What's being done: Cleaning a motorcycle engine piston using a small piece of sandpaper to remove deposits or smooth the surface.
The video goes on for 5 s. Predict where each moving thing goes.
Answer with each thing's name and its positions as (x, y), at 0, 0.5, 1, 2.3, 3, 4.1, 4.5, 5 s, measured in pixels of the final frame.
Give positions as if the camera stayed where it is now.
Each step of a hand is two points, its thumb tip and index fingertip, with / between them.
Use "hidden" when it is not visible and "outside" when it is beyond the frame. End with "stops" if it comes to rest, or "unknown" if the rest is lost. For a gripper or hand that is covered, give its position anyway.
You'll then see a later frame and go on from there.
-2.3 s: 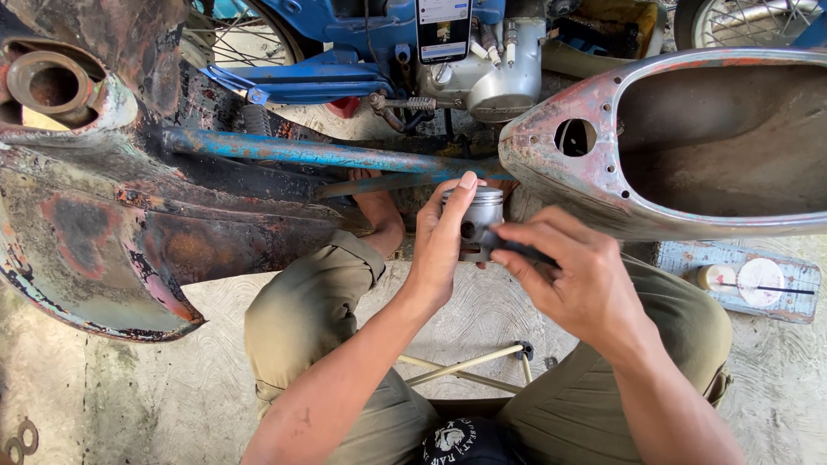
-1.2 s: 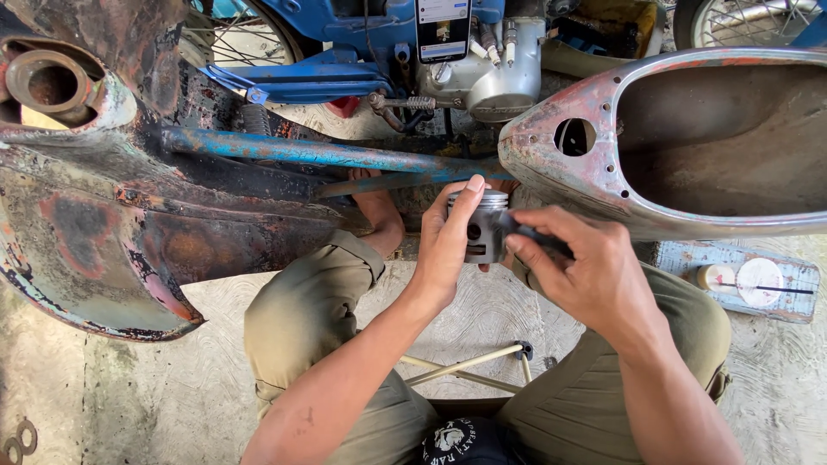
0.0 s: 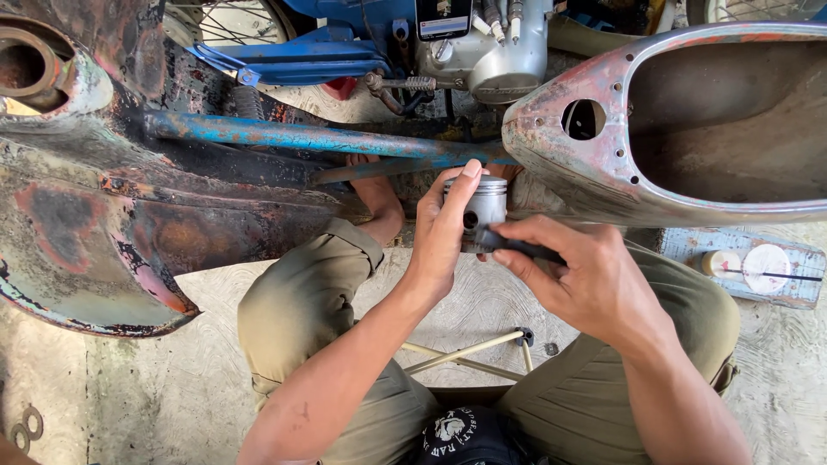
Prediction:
small black-handled brush: (519, 245) (524, 244) (528, 244) (517, 253) (540, 236) (525, 244) (533, 241) (520, 250)
left hand: (473, 168)/(485, 183) (475, 170)/(488, 184) (478, 171)/(491, 187) (482, 176)/(493, 188) stops
right hand: (501, 260)/(498, 233) (504, 258)/(501, 233) (506, 258)/(504, 231) (498, 268)/(494, 238) (516, 247)/(512, 217) (506, 256)/(505, 231) (513, 253)/(508, 229) (504, 265)/(502, 238)

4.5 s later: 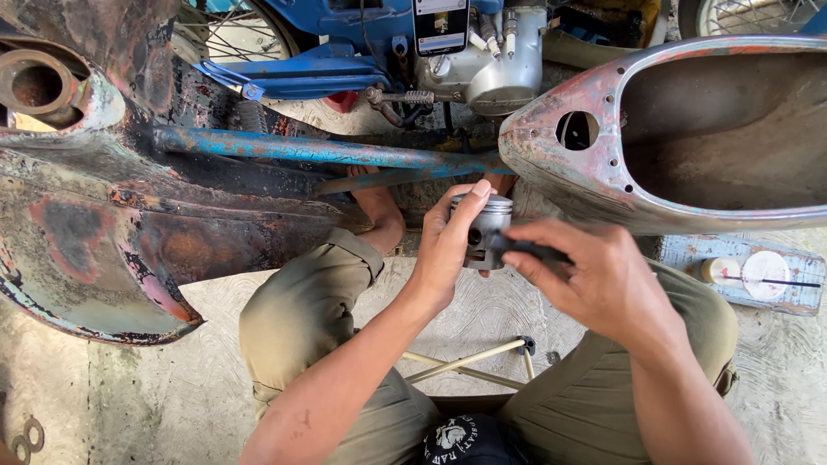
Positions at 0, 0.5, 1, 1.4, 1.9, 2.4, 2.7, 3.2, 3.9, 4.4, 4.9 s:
small black-handled brush: (530, 249) (517, 258) (509, 269) (512, 265) (530, 259) (547, 236) (541, 245) (555, 225) (527, 258) (539, 246) (543, 241)
left hand: (484, 188)/(492, 199) (482, 188)/(491, 201) (480, 190)/(489, 200) (475, 187)/(485, 199) (500, 202)/(500, 194) (491, 194)/(504, 210) (483, 198)/(501, 210) (488, 194)/(512, 197) (480, 193)/(498, 206) (480, 188)/(510, 206) (495, 201)/(489, 207)
right hand: (510, 261)/(505, 237) (502, 272)/(499, 247) (495, 283)/(487, 260) (498, 281)/(494, 255) (509, 275)/(505, 249) (529, 247)/(527, 225) (518, 259)/(518, 231) (535, 233)/(538, 211) (506, 273)/(501, 245) (518, 261)/(519, 233) (524, 250)/(527, 224)

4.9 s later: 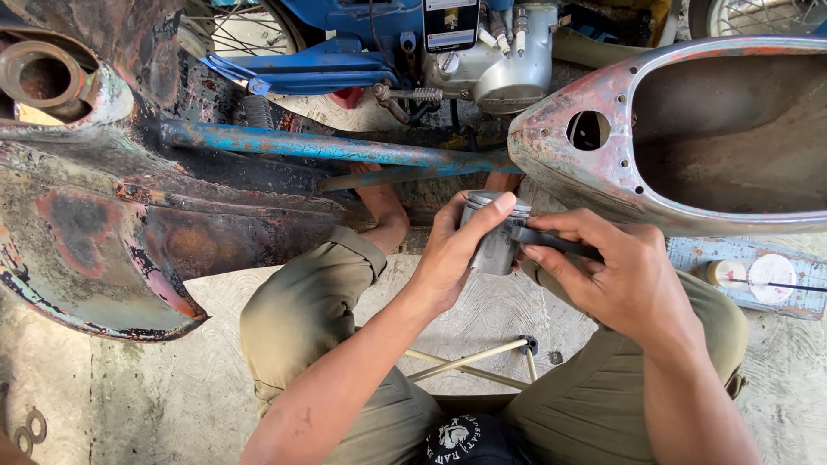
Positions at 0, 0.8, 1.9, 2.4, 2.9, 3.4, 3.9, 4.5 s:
small black-handled brush: (553, 242) (545, 245) (537, 257) (546, 243) (534, 257) (519, 267) (521, 265) (544, 245)
left hand: (504, 200)/(498, 207) (492, 192)/(487, 218) (482, 191)/(513, 218) (486, 192)/(499, 221) (484, 193)/(513, 222) (483, 190)/(513, 221) (482, 190)/(516, 223) (485, 193)/(504, 219)
right hand: (534, 250)/(537, 224) (525, 258)/(531, 233) (516, 271)/(515, 245) (527, 256)/(528, 231) (512, 272)/(511, 246) (504, 281)/(500, 254) (504, 278)/(501, 251) (523, 255)/(525, 232)

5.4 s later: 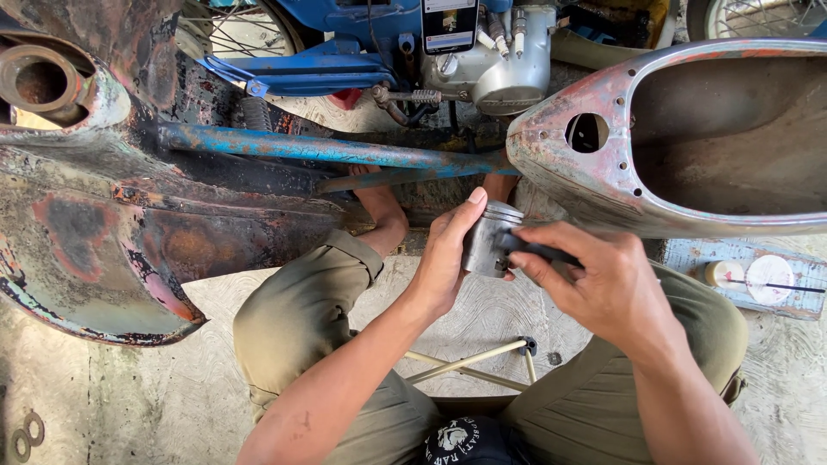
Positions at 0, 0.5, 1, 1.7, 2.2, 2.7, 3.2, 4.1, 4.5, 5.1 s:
small black-handled brush: (538, 251) (533, 255) (534, 252) (536, 251) (535, 251) (527, 260) (520, 265) stops
right hand: (517, 262)/(518, 236) (512, 269)/(514, 242) (513, 265)/(515, 239) (516, 262)/(518, 236) (512, 263)/(516, 236) (506, 272)/(507, 244) (504, 276)/(505, 247) (501, 280)/(500, 253) (504, 275)/(505, 248) (500, 277)/(498, 250)

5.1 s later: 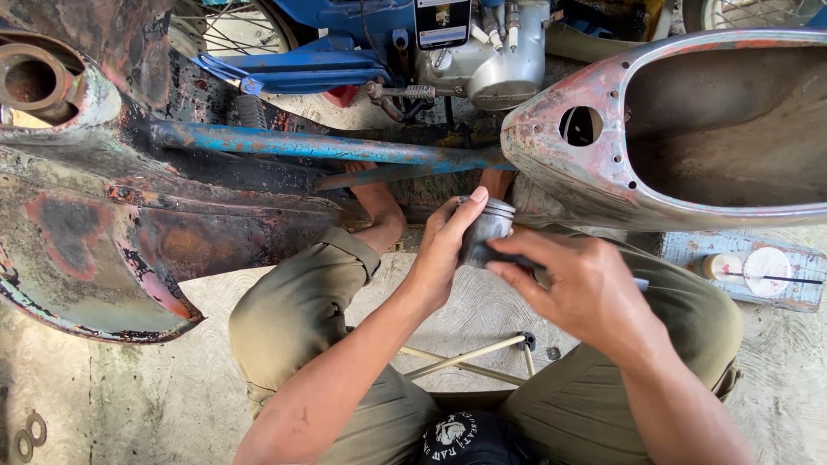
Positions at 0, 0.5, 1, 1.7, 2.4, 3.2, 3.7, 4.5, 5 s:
small black-handled brush: (517, 260) (529, 246) (540, 232) (510, 261) (538, 235) (539, 234) (542, 235) (560, 224) (558, 231)
left hand: (481, 194)/(484, 215) (483, 192)/(489, 217) (481, 192)/(495, 215) (475, 189)/(503, 218) (490, 202)/(516, 220) (490, 204)/(513, 233) (495, 206)/(517, 224) (477, 200)/(508, 216) (510, 236)/(502, 194)
right hand: (494, 271)/(492, 245) (507, 258)/(507, 234) (521, 240)/(525, 220) (492, 276)/(491, 247) (512, 244)/(518, 221) (516, 243)/(524, 222) (519, 244)/(526, 222) (537, 229)/(544, 211) (532, 236)/(540, 218)

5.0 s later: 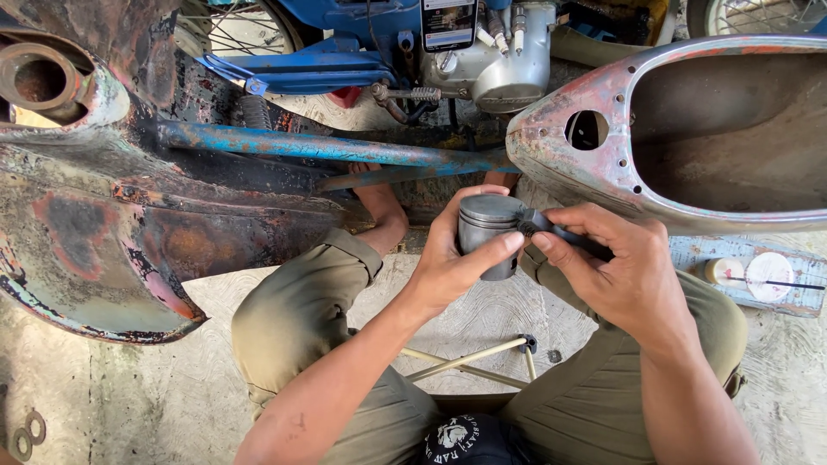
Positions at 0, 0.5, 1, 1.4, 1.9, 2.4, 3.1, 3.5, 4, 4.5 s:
left hand: (516, 239)/(507, 197) (531, 245)/(504, 189) (529, 251)/(493, 198) (517, 242)/(500, 187) (531, 249)/(506, 206) (523, 240)/(488, 190) (518, 235)/(484, 195) (507, 241)/(487, 184) (526, 241)/(491, 188) (521, 236)/(489, 179)
right hand: (538, 240)/(545, 222) (540, 232)/(547, 220) (532, 236)/(538, 220) (542, 228)/(550, 213) (534, 234)/(541, 220) (531, 233)/(536, 217) (536, 226)/(542, 213) (531, 225)/(539, 211) (527, 230)/(536, 218) (538, 222)/(546, 209)

